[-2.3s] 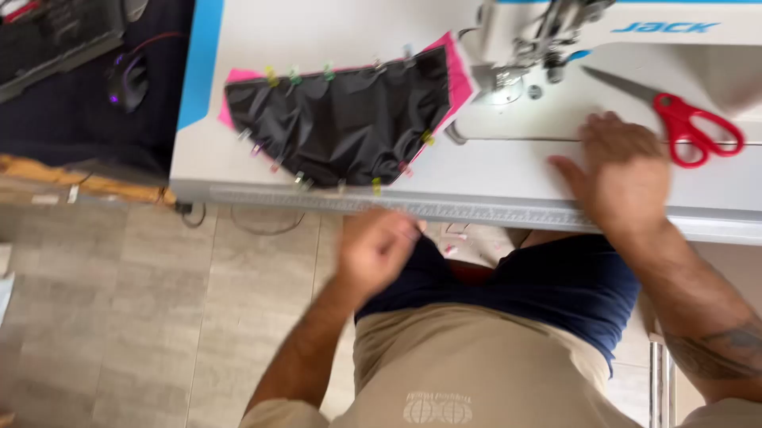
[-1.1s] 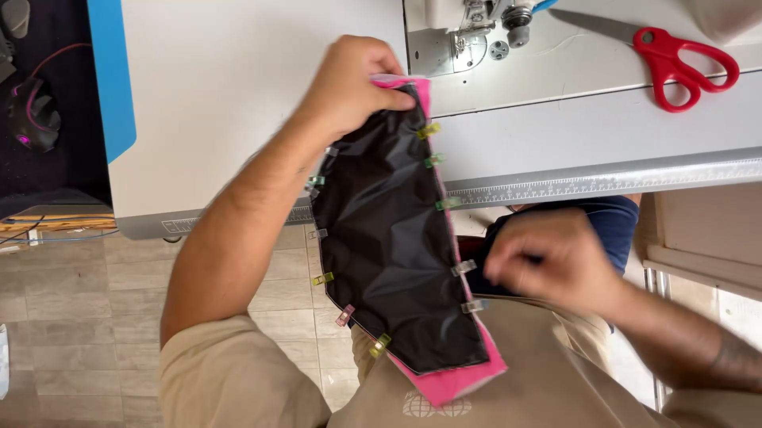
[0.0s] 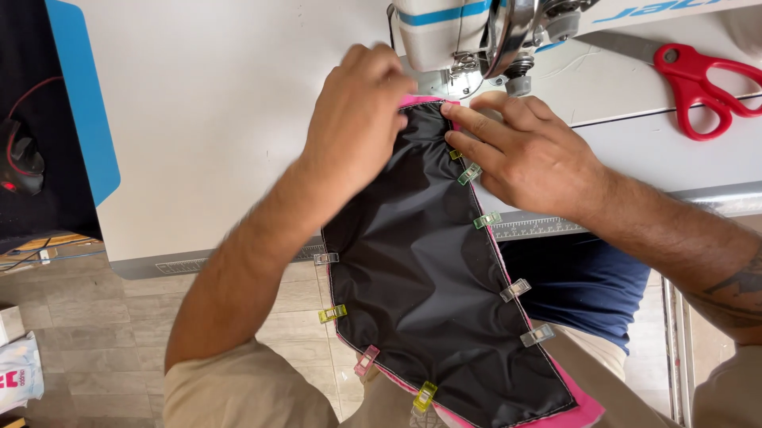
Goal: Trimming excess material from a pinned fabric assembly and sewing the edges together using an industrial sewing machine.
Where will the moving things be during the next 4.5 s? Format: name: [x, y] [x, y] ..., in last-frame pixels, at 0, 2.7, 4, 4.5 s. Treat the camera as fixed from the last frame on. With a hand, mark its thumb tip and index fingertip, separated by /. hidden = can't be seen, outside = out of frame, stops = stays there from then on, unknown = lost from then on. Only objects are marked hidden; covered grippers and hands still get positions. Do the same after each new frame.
black and pink clipped fabric panel: [429, 264] [418, 222] [417, 235] [418, 236]
yellow sewing clip: [456, 153] [475, 121] stops
green sewing clip: [469, 174] [472, 150] [475, 144] [478, 147]
green sewing clip: [487, 220] [479, 188] [479, 192] [481, 194]
clear sewing clip: [516, 290] [488, 256] [487, 263] [491, 265]
pale blue sewing clip: [537, 335] [501, 301] [498, 310] [502, 313]
left hand: [400, 120]/[411, 87] [434, 144]/[468, 95] [427, 139]/[462, 98] [428, 142]/[460, 101]
right hand: [484, 155]/[452, 134] [526, 159]/[536, 125] [490, 147]/[517, 87] [503, 148]/[519, 103]

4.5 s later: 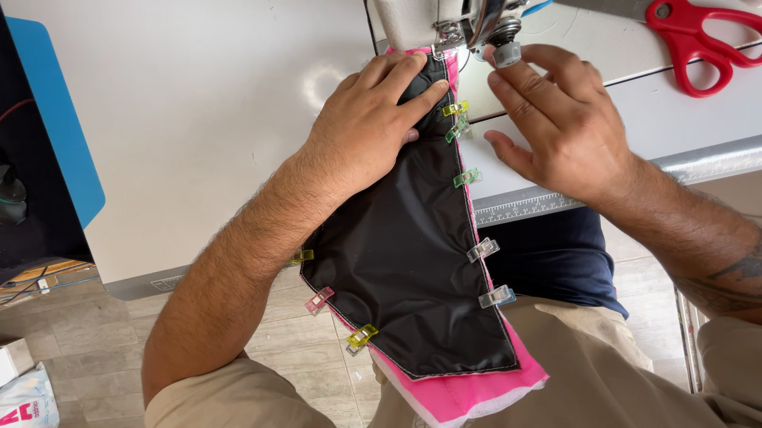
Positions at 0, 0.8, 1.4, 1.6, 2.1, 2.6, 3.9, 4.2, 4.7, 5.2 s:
black and pink clipped fabric panel: [407, 228] [419, 215] [420, 213] [418, 203] [414, 195] [407, 192] [409, 169] [412, 166] [418, 167] [421, 163]
yellow sewing clip: [456, 108] [456, 99] [455, 94] [452, 83] [457, 82] [482, 60] stops
green sewing clip: [457, 130] [460, 119] [455, 114] [452, 103] [456, 104] [456, 98] [452, 98] [459, 103] [465, 90] [460, 87]
green sewing clip: [466, 178] [473, 162] [470, 158] [467, 146] [468, 143] [466, 142] [471, 133] [471, 140] hidden hidden
clear sewing clip: [482, 250] [496, 230] [495, 226] [491, 213] [489, 209] [486, 208] [500, 196] [503, 199] [509, 188] [514, 181]
pale blue sewing clip: [497, 297] [516, 274] [514, 268] [512, 255] [509, 249] [502, 250] [526, 230] [528, 229] [532, 222] [538, 214]
left hand: [409, 131]/[438, 85] [429, 171]/[445, 114] [428, 165]/[441, 105] [425, 155]/[438, 94] [418, 162]/[442, 111] [417, 159]/[442, 112] [470, 271]/[486, 240] [496, 329]/[506, 238] [461, 184]/[439, 90] [467, 185]/[437, 88]
right hand: [484, 128]/[495, 80] [482, 139]/[473, 97] [481, 131]/[491, 74] [481, 129]/[482, 81] [489, 130]/[473, 90] [485, 139]/[471, 87] [476, 138]/[463, 107] [481, 137]/[457, 120] [478, 134]/[462, 118] [486, 130]/[459, 109]

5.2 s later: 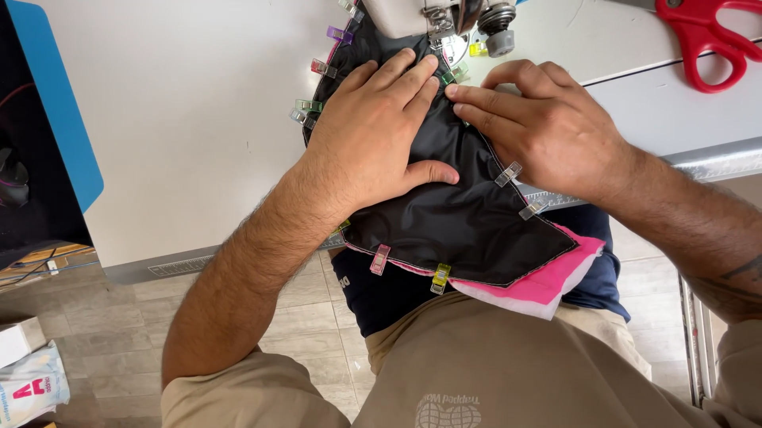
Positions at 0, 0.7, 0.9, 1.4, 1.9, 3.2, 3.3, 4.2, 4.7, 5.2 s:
black and pink clipped fabric panel: [414, 155] [392, 145] [390, 139] [388, 143] [386, 132] [373, 84] [368, 75] [366, 63] [361, 52] [359, 52]
green sewing clip: [454, 76] [444, 76] [479, 58] [480, 39] stops
green sewing clip: hidden [459, 122] [458, 123] [449, 123] [448, 110] [486, 40] stops
clear sewing clip: [508, 175] [484, 181] [479, 184] [475, 185] [475, 171] [454, 125] [453, 116] [444, 92] hidden hidden
pale blue sewing clip: [532, 209] [503, 216] [495, 217] [491, 219] [490, 205] [468, 159] [467, 150] [458, 129] [456, 106] [454, 91]
left hand: [460, 178]/[433, 76] [465, 252]/[441, 148] [462, 254]/[437, 150] [451, 256]/[439, 150] [452, 243]/[443, 134] [422, 199]/[427, 148] [417, 186]/[422, 139] [441, 171]/[451, 153] [422, 131]/[432, 117] [420, 131]/[431, 111]
right hand: [481, 121]/[454, 98] [483, 120]/[456, 82] [490, 120]/[483, 62] [479, 116]/[449, 106] [468, 117]/[442, 90] [478, 106]/[444, 87] [483, 98]/[444, 84] [478, 103]/[445, 85] [507, 83]/[467, 73] [467, 104]/[443, 91]

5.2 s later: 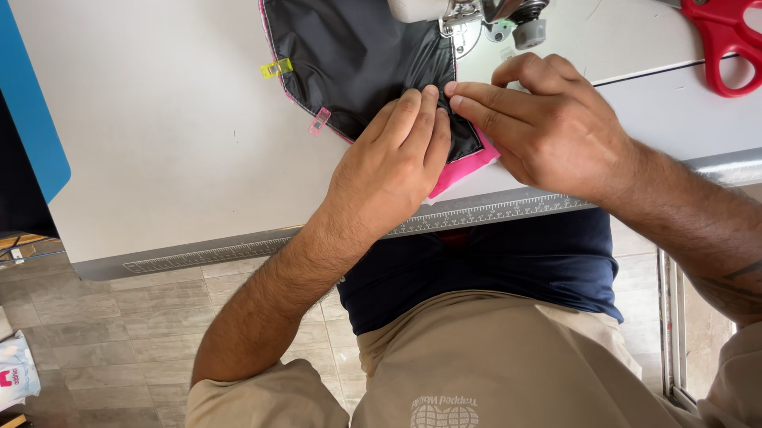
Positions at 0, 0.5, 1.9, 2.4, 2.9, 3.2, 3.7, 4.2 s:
black and pink clipped fabric panel: [363, 42] [360, 25] [350, 16] [353, 11] [350, 14] [349, 15] [341, 14] [352, 15]
pale blue sewing clip: [466, 90] [465, 74] [500, 45] stops
left hand: [427, 132]/[438, 111] [425, 108]/[436, 79] [416, 97]/[436, 57] [439, 88]/[433, 61] [421, 86]/[436, 70] [418, 97]/[428, 71] [415, 73]/[419, 57] [431, 69]/[437, 66]
right hand: [480, 106]/[455, 90] [530, 75]/[504, 39] [501, 94]/[463, 75] [496, 100]/[475, 86] [495, 107]/[478, 82] [484, 114]/[461, 84] [476, 116]/[456, 93] [476, 123]/[465, 96]

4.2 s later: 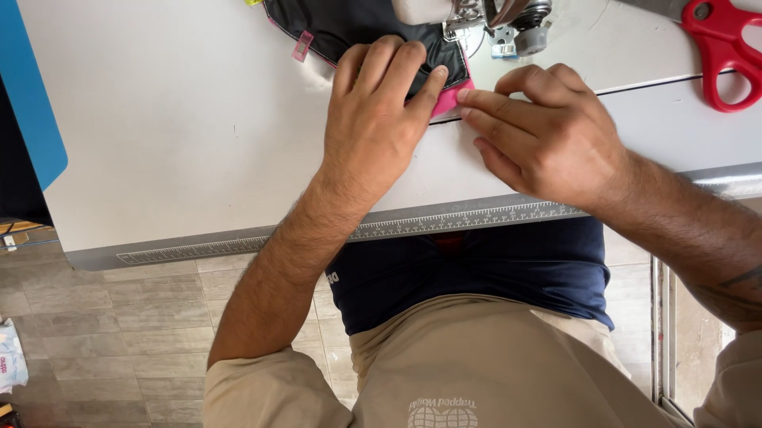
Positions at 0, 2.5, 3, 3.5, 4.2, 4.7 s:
black and pink clipped fabric panel: [355, 17] outside [135, 6] [74, 118] [128, 181] [128, 181]
red-handled scissors: [708, 20] [708, 20] [708, 20] [708, 20] [676, 152] [446, 213]
left hand: [431, 72]/[437, 69] [387, 53]/[394, 41] [294, 135]/[301, 106] [316, 189]/[280, 116] [380, 138]/[391, 161] [404, 141]/[420, 156]

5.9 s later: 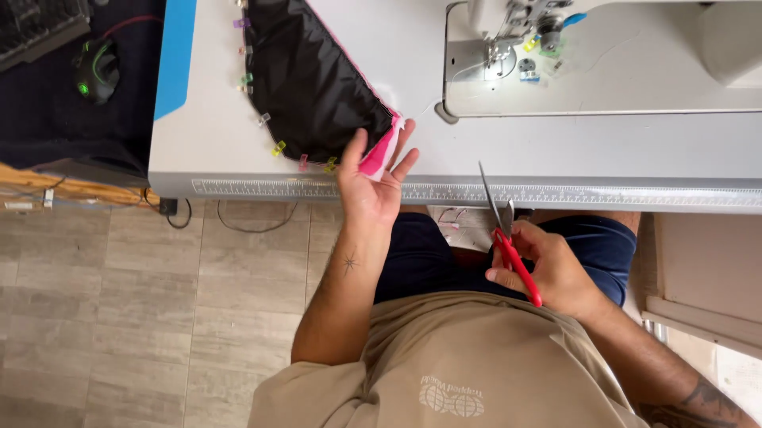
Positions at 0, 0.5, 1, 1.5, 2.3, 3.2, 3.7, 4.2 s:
black and pink clipped fabric panel: [307, 74] [367, 119] [388, 134] [392, 141] [410, 151] [415, 158] [409, 167] [413, 167]
red-handled scissors: [501, 240] [509, 262] [511, 252] [510, 253] [504, 243] [500, 231] [498, 218] [498, 224]
left hand: [363, 130]/[383, 123] [450, 205]/[431, 193] [474, 222]/[450, 208] [474, 226]/[451, 211] [491, 247]/[474, 235] [479, 253]/[463, 240] [474, 265]/[464, 253] [469, 268]/[459, 250]
right hand: [489, 282]/[494, 246] [498, 293]/[500, 268] [499, 282]/[501, 261] [499, 278]/[502, 265] [495, 267]/[502, 250] [490, 254]/[493, 236] [494, 244]/[498, 221] [495, 246]/[493, 226]

